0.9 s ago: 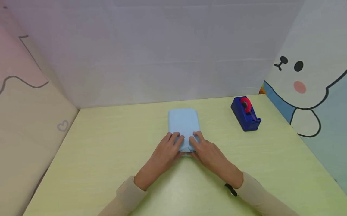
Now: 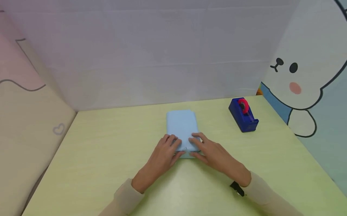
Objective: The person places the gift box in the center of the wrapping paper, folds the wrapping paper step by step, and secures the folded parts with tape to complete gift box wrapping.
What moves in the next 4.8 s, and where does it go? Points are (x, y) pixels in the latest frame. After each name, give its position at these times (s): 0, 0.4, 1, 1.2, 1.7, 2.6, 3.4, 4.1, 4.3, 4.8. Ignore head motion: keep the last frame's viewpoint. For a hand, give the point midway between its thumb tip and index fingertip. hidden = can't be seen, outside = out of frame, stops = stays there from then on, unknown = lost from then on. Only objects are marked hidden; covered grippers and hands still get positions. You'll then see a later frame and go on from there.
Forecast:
right hand: (189, 148) (190, 146) (194, 143) (199, 141) (210, 134) (234, 124) (248, 119) (251, 119) stops

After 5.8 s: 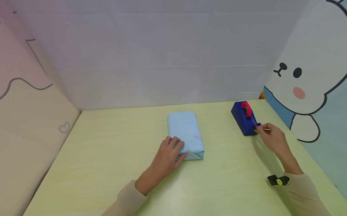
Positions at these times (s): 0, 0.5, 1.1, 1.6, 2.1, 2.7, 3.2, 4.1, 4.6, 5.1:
strip of clear pinkish tape: (255, 124) (255, 126) (254, 130) (251, 135) (250, 133) (236, 135) (220, 137) (190, 149) (187, 149) (185, 149)
right hand: (257, 129) (255, 130) (254, 130) (251, 135) (249, 136) (236, 137) (219, 140) (192, 152) (187, 152) (185, 151)

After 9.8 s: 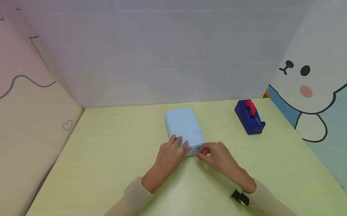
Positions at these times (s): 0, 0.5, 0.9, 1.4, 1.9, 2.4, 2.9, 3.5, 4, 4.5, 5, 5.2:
left hand: (187, 146) (186, 146) (185, 147) (183, 145) (183, 144) (185, 147) (186, 147) (184, 144) (175, 134) stops
right hand: (196, 154) (191, 148) (191, 148) (192, 148) (191, 146) (190, 148) (192, 147) (193, 143) (198, 133) stops

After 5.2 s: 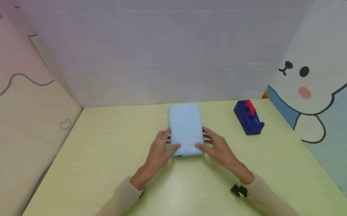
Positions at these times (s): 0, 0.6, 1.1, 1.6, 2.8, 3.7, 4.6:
gift box in light blue wrapping paper: (186, 130) (186, 134) (188, 138) (190, 142) stops
strip of clear pinkish tape: (188, 154) (188, 159) (189, 163) hidden hidden hidden hidden
left hand: (174, 136) (173, 141) (174, 143) (175, 150) (176, 149) (177, 144) (175, 143)
right hand: (196, 136) (198, 140) (199, 143) (199, 145) (198, 146) (199, 146) (200, 140)

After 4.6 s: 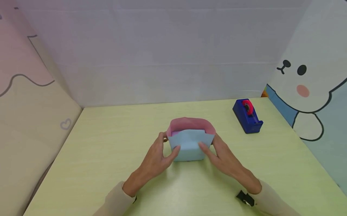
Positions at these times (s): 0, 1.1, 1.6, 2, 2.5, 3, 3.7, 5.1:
left hand: (174, 143) (175, 137) (174, 137) (180, 139) (184, 144) (184, 143) (181, 140) (173, 131)
right hand: (200, 139) (201, 140) (206, 135) (198, 144) (193, 146) (196, 143) (205, 130) (200, 132)

